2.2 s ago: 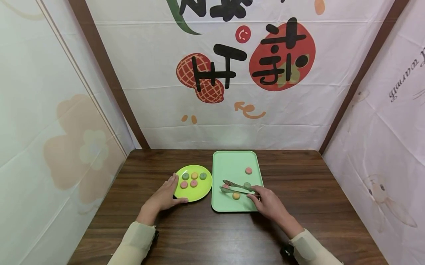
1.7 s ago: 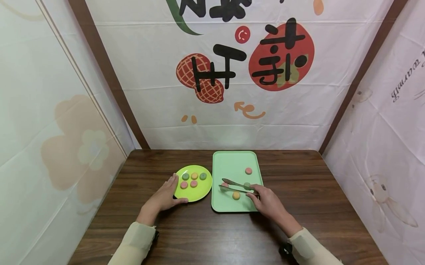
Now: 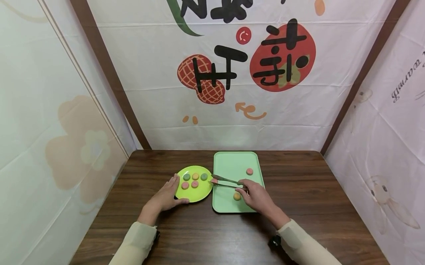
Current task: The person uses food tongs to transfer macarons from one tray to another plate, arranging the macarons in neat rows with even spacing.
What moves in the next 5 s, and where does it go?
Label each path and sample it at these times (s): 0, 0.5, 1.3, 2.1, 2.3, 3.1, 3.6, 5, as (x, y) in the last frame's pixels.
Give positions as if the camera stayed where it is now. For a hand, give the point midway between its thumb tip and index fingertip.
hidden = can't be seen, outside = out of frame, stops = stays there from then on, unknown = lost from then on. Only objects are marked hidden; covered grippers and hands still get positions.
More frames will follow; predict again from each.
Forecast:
metal food tongs: (229, 183) (225, 183) (222, 183) stops
pink macaron: (214, 180) (210, 180) (208, 182) (206, 182) stops
right hand: (228, 187) (223, 186) stops

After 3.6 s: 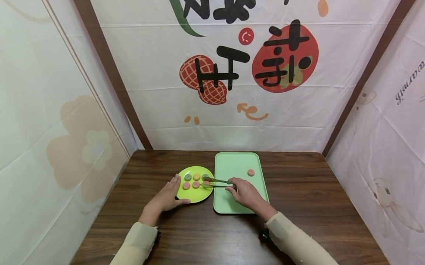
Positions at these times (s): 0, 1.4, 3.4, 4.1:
metal food tongs: (220, 184) (223, 182) (248, 177) (257, 178)
right hand: (218, 186) (221, 186) (247, 182) (255, 183)

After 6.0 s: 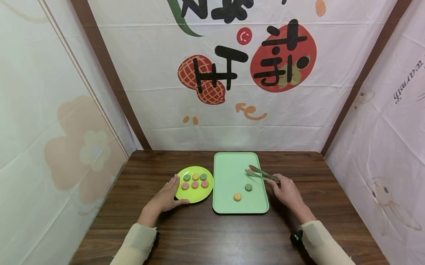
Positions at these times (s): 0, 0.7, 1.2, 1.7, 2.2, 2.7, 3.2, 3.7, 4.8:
metal food tongs: (263, 174) (261, 174) (255, 175) (247, 177) (241, 178) (234, 180) (225, 182) (217, 185) (203, 190)
pink macaron: (250, 172) (249, 171) (242, 172) (234, 173) (227, 175) (220, 177) (210, 179) (203, 182) (188, 189)
right hand: (261, 179) (259, 179) (253, 181) (246, 182) (240, 184) (233, 185) (225, 186) (217, 188) (202, 193)

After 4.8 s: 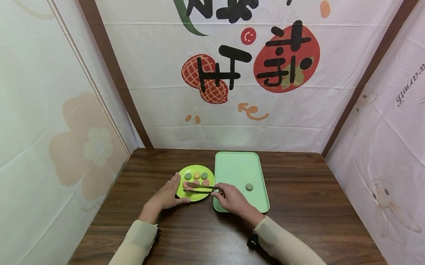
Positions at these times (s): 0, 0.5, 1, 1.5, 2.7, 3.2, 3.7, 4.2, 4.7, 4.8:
metal food tongs: (204, 189) (201, 190) (199, 190) (199, 190) (200, 189) (203, 186) (210, 184) (220, 181) (230, 179) (231, 179)
right hand: (203, 191) (200, 192) (198, 192) (198, 193) (198, 191) (203, 189) (210, 187) (219, 184) (229, 182) (231, 183)

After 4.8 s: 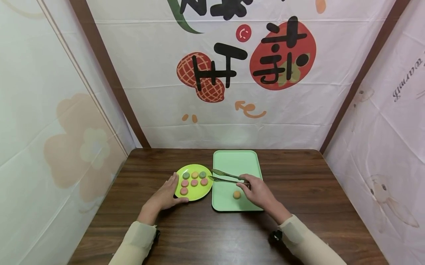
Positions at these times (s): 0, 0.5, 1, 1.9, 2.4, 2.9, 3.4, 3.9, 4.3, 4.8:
metal food tongs: (229, 178) (237, 179) (242, 181) (248, 190) (251, 193) (251, 195) (250, 195) (248, 192) (245, 191) (240, 189)
yellow macaron: (236, 194) (236, 194) (236, 194) (236, 194) (236, 194) (237, 193) (236, 193) (234, 190) (230, 189) (226, 186)
right hand: (228, 181) (237, 183) (243, 185) (250, 194) (252, 196) (252, 198) (252, 198) (249, 196) (246, 195) (241, 192)

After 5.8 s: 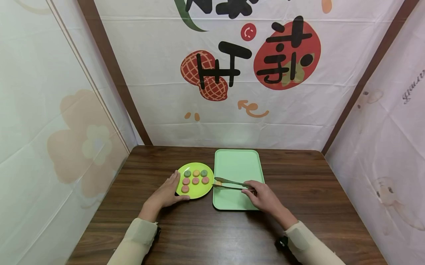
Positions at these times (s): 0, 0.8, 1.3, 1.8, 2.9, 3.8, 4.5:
metal food tongs: (233, 185) (227, 184) (220, 186) (216, 186) (210, 187) stops
yellow macaron: (218, 183) (212, 183) (206, 185) (201, 185) (196, 187) stops
right hand: (233, 189) (227, 187) (221, 188) (217, 188) (210, 188) stops

